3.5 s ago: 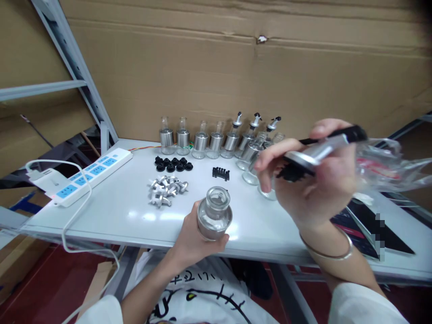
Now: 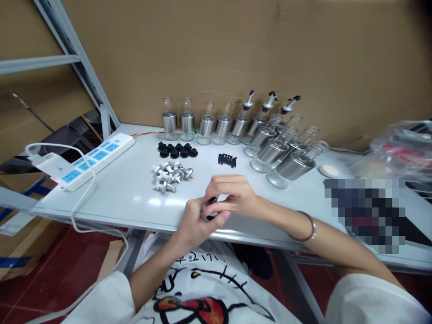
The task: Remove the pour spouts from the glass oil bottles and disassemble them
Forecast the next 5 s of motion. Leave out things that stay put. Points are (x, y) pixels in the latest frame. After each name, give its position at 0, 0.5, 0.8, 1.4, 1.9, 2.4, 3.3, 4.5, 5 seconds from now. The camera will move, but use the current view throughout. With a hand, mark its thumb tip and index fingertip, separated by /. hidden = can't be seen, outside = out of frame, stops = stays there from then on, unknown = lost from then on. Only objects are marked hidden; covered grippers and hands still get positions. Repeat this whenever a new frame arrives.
black spout flip lever: (213, 202) (216, 194) (219, 200) (220, 199) (220, 199) (218, 161) (218, 149) (214, 158) (214, 158)
left hand: (228, 210)/(215, 217) (228, 211)/(212, 213) (232, 221)/(210, 223) (228, 214)/(214, 216) (232, 214)/(220, 216) (228, 215)/(216, 216) stops
right hand: (204, 215)/(206, 205) (206, 212)/(224, 194) (209, 213)/(225, 198) (210, 212)/(225, 195) (220, 211)/(228, 198) (222, 155)/(219, 160) (224, 145)/(221, 145) (234, 156)/(236, 165) (239, 165)/(235, 153)

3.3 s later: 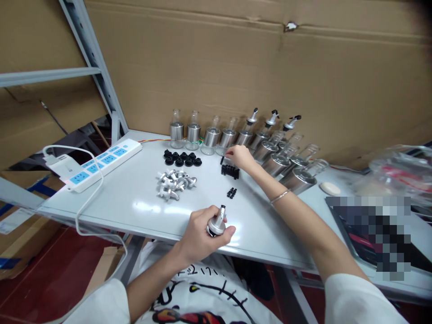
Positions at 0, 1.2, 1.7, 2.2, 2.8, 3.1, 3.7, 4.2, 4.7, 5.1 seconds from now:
round black spout stopper: (213, 231) (212, 231) (213, 231) (213, 231) (214, 232) (214, 232) (214, 231) (211, 229) (210, 230) (207, 221)
black spout flip lever: (223, 160) (220, 169) stops
small black spout tip: (223, 207) (223, 206) (223, 206) (224, 207) (225, 207) (225, 207) (225, 207) (222, 205) (225, 210) (230, 197)
left hand: (231, 227)/(222, 228) (231, 227)/(221, 228) (232, 227)/(221, 228) (233, 228)/(222, 227) (232, 228)/(223, 227) (232, 228)/(223, 227) (232, 226)/(223, 226) (230, 225)/(222, 227) (227, 222)/(219, 235) (221, 215)/(224, 216)
right hand: (227, 156)/(225, 156) (237, 168)/(239, 176) (242, 177)/(238, 164) (237, 175)/(236, 163) (222, 179)/(217, 172) (225, 181)/(220, 173) (241, 175)/(234, 178) (229, 202)/(218, 191) (227, 212)/(223, 213) (234, 198)/(227, 204)

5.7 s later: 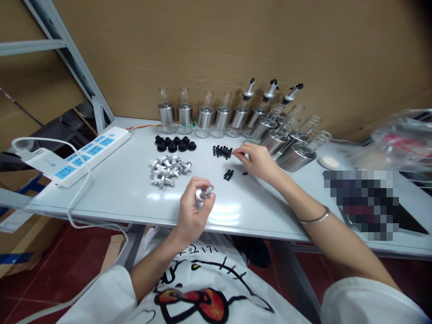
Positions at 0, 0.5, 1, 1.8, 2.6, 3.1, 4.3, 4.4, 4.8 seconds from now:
silver metal pour spout: (204, 193) (206, 194) (206, 194) (207, 195) (209, 195) (215, 195) (218, 194) (216, 196) (214, 198)
small black spout tip: (245, 174) (231, 185) (228, 178) (221, 177) (224, 177) hidden (231, 175) stops
left hand: (212, 192)/(211, 189) (213, 193)/(213, 192) (214, 194)/(213, 192) (215, 195)/(215, 192) (217, 196)/(215, 189) (221, 204)/(218, 183) (212, 195)/(211, 196) (208, 195)/(207, 198) (201, 191)/(202, 201)
right hand: (235, 154)/(231, 157) (234, 187)/(240, 186) (230, 174)/(228, 171) (222, 176)/(217, 177) (224, 179)/(222, 177) (220, 195)/(210, 179) (219, 195)/(226, 206) (217, 197)/(227, 207) (216, 202)/(217, 200)

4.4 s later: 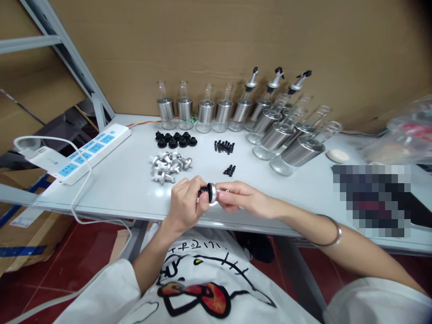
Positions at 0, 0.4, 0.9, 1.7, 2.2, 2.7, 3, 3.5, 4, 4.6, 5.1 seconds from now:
silver metal pour spout: (215, 193) (213, 195) (219, 197) (219, 174) (210, 155) (191, 180) (188, 176) (185, 172) stops
round black spout stopper: (206, 192) (204, 194) (209, 196) (198, 183) (188, 177) (146, 141) (151, 140) stops
left hand: (207, 191)/(207, 195) (200, 188)/(202, 197) (203, 189)/(206, 198) (198, 188)/(199, 182) (187, 182)/(189, 173) (148, 143)/(150, 141) (150, 142)/(155, 139) (149, 141)/(154, 137) (160, 139)/(167, 137) (232, 246)/(256, 224) (234, 236)/(256, 223)
right hand: (217, 193)/(227, 203) (216, 199)/(218, 197) (222, 202)/(220, 196) (224, 176)/(220, 183) (216, 159)/(212, 158) (197, 180)/(197, 182) (197, 182)/(190, 178) (192, 189)/(187, 188) (192, 200)/(185, 198) outside (256, 66)/(272, 37)

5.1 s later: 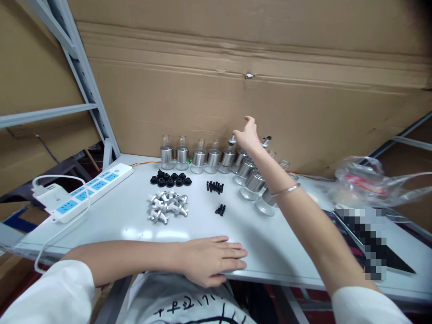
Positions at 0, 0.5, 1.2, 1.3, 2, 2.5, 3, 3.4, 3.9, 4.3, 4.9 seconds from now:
glass oil bottle with steel sleeve: (227, 158) (225, 163) (207, 163) (206, 162) (208, 161) (208, 173) (207, 228) (201, 235) (204, 245) (206, 242) (210, 239)
silver and black pour spout assembly: (233, 140) (235, 139) (220, 137) (219, 137) (219, 136) (222, 145) (217, 201) (209, 213) (212, 224) (210, 211) (246, 215)
left hand: (227, 284)/(248, 268) (226, 285)/(247, 268) (196, 169)/(200, 162) (196, 168)/(200, 161) (174, 164)/(172, 165) (197, 181)/(197, 164) (211, 258)/(213, 236) (207, 263)/(219, 222) (208, 268)/(210, 248) (209, 266)/(205, 251) (211, 269)/(213, 240)
right hand: (235, 134)/(244, 119) (233, 140)/(234, 134) (220, 134)/(218, 131) (220, 134)/(218, 132) (220, 131)/(217, 131) (225, 136)/(219, 135) (216, 211)/(218, 183) (206, 231)/(204, 201) (213, 239)/(195, 222) (218, 221)/(201, 220) (226, 220)/(232, 220)

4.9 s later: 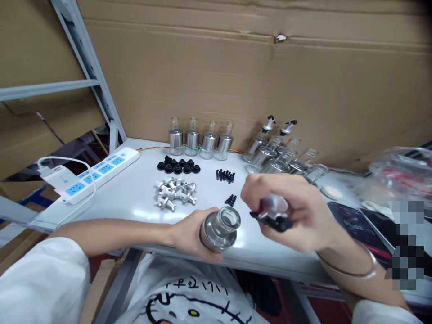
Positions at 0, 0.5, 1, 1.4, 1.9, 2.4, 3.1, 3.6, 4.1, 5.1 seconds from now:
glass oil bottle with steel sleeve: (219, 229) (218, 230) (217, 228) (253, 201) (246, 147) stops
silver and black pour spout assembly: (273, 211) (262, 235) (245, 230) (303, 162) (268, 122) (252, 132) (246, 151) (219, 221) (216, 225) (214, 220)
left hand: (221, 261)/(223, 231) (221, 260)/(223, 227) (223, 257)/(229, 222) (225, 254)/(227, 205) (225, 236)/(229, 219) (226, 233)/(228, 223) (226, 235)/(226, 214) (227, 250)/(219, 235) (227, 256)/(212, 238) (227, 241)/(208, 231)
right hand: (248, 215)/(255, 217) (255, 236)/(229, 232) (246, 230)/(232, 234) (278, 168)/(271, 173) (257, 124)/(258, 124) (249, 131)/(247, 131) (230, 141)/(235, 147) (203, 241)/(210, 227) (202, 239)/(221, 217) (205, 227)/(222, 213)

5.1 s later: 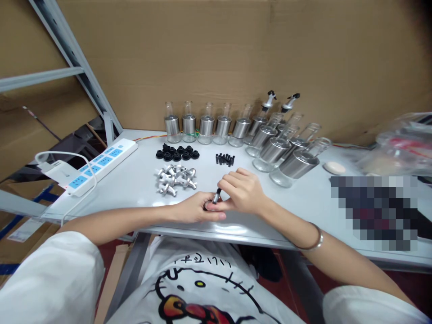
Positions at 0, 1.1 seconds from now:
silver and black pour spout assembly: (214, 201) (215, 210)
left hand: (227, 219)/(209, 212) (227, 225)/(218, 225)
right hand: (205, 207)/(222, 194) (215, 203)/(224, 201)

